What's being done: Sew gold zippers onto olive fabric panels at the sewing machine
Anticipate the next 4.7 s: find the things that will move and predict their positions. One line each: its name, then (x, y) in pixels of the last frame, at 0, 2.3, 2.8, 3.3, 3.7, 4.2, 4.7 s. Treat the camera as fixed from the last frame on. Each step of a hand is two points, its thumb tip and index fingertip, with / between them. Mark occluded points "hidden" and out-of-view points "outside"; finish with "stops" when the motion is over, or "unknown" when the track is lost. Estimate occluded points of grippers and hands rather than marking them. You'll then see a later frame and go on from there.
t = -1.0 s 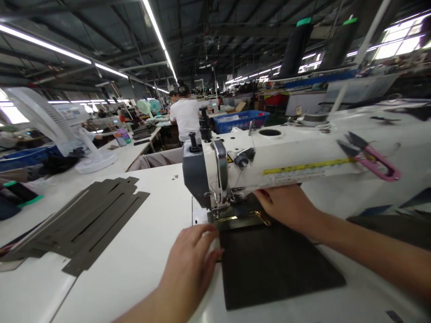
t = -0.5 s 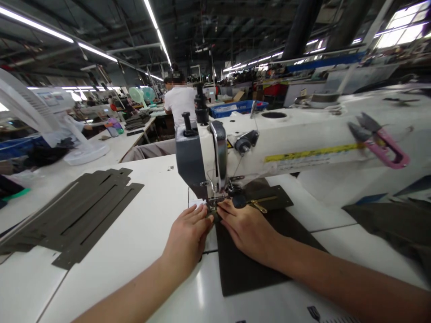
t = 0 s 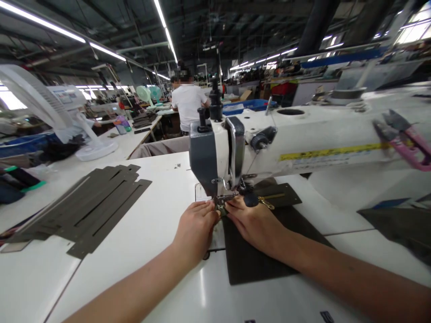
slotted olive strip: hidden hidden hidden (164, 233) (145, 275) stops
left hand: (220, 215)/(222, 219) (95, 248)/(103, 238) unknown

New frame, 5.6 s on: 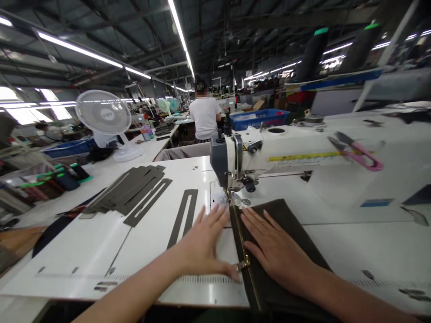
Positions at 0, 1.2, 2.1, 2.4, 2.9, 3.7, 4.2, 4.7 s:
olive fabric panel with gold zipper: (279, 256) (279, 261) (281, 266) (274, 258) (275, 235) (277, 246) (270, 221) (271, 218)
slotted olive strip: (183, 218) (202, 247) (248, 257) (246, 246) (248, 229) (248, 238) (241, 220) (241, 214)
left hand: (235, 266)/(226, 207) (189, 290)/(209, 246) (227, 223)/(236, 221) (223, 221)/(234, 215) (224, 222)/(237, 210) (226, 227)/(238, 218) (233, 210)/(237, 204) (234, 209)/(237, 204)
right hand: (247, 239)/(239, 215) (249, 231)/(237, 215) (247, 232)/(233, 214) (247, 228)/(234, 211) (239, 226)/(231, 206) (242, 235)/(231, 211) (246, 220)/(232, 202) (247, 224)/(231, 204)

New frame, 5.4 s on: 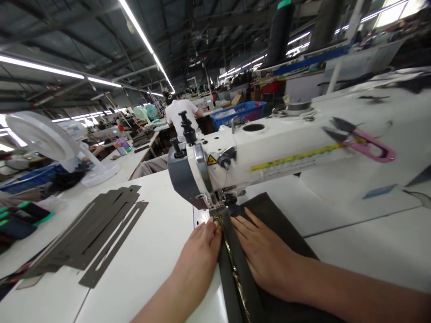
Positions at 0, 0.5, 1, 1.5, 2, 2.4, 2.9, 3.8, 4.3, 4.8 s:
olive fabric panel with gold zipper: (273, 260) (271, 246) (267, 248) (271, 248) (263, 232) (257, 220) (256, 214) (258, 216) (257, 216) (251, 216)
slotted olive strip: (234, 269) (232, 259) (227, 244) (231, 251) (226, 238) (224, 222) (220, 221) (220, 219) (220, 219) (219, 222)
left hand: (222, 242)/(227, 231) (218, 238)/(225, 232) (214, 247)/(223, 233) (223, 262)/(231, 250) (221, 245)/(228, 236) (217, 233)/(223, 230) (213, 236)/(222, 233) (226, 251)/(233, 248) (219, 252)/(230, 250) (221, 257)/(224, 260)
right hand: (236, 250)/(219, 229) (240, 264)/(222, 243) (250, 305)/(230, 294) (247, 305)/(229, 296) (237, 270)/(223, 264) (229, 251)/(224, 256) (228, 237)/(225, 234) (232, 219)/(230, 225) (231, 214)/(226, 219) unknown

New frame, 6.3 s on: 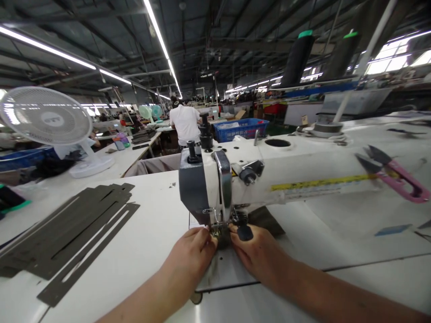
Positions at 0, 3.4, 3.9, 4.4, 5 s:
olive fabric panel with gold zipper: (253, 224) (273, 270) (276, 293) (272, 286) (275, 288)
slotted olive strip: (224, 233) (252, 238) (265, 238) (266, 233) (268, 231)
left hand: (215, 246)/(216, 248) outside/(317, 303) (211, 247)/(218, 246) (214, 257)/(222, 248) (218, 250)/(219, 246)

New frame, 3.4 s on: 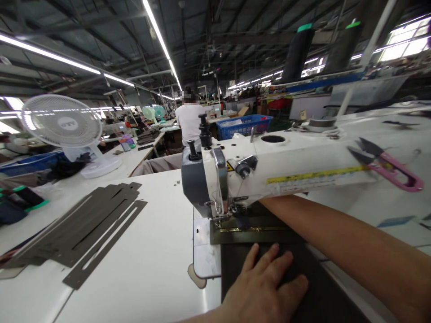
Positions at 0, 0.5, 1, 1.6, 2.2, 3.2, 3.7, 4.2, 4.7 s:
olive fabric panel with gold zipper: (273, 260) (274, 279) (271, 273) (273, 275) (269, 265) outside (263, 284) (280, 313) (272, 293)
slotted olive strip: (253, 231) (264, 229) (265, 225) (268, 224) (263, 219) (235, 316) (235, 312) (235, 308) (236, 298)
left hand: (305, 316)/(313, 289) (213, 238)/(220, 238) (217, 248)/(224, 240) (220, 241)/(222, 238) (216, 236)/(218, 239) (219, 284)/(231, 285) (226, 242)/(229, 243) (217, 305)/(226, 311) (218, 274)/(226, 263)

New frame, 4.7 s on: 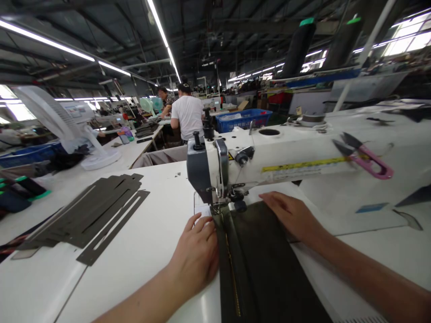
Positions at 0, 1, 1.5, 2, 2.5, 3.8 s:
olive fabric panel with gold zipper: (263, 265) (273, 275) (265, 264) (269, 267) (262, 253) (258, 235)
slotted olive strip: (232, 269) (235, 274) (231, 268) (234, 271) (230, 257) (227, 237)
left hand: (217, 251)/(224, 242) (218, 244)/(221, 242) (210, 239)/(221, 225) (217, 240)/(227, 232) (214, 232)/(225, 226) (216, 241)/(227, 232)
right hand: (264, 199)/(260, 201) (231, 248)/(228, 240) (229, 244)/(222, 220) (227, 246)/(221, 220) (227, 234)/(219, 215) (236, 267)/(221, 253)

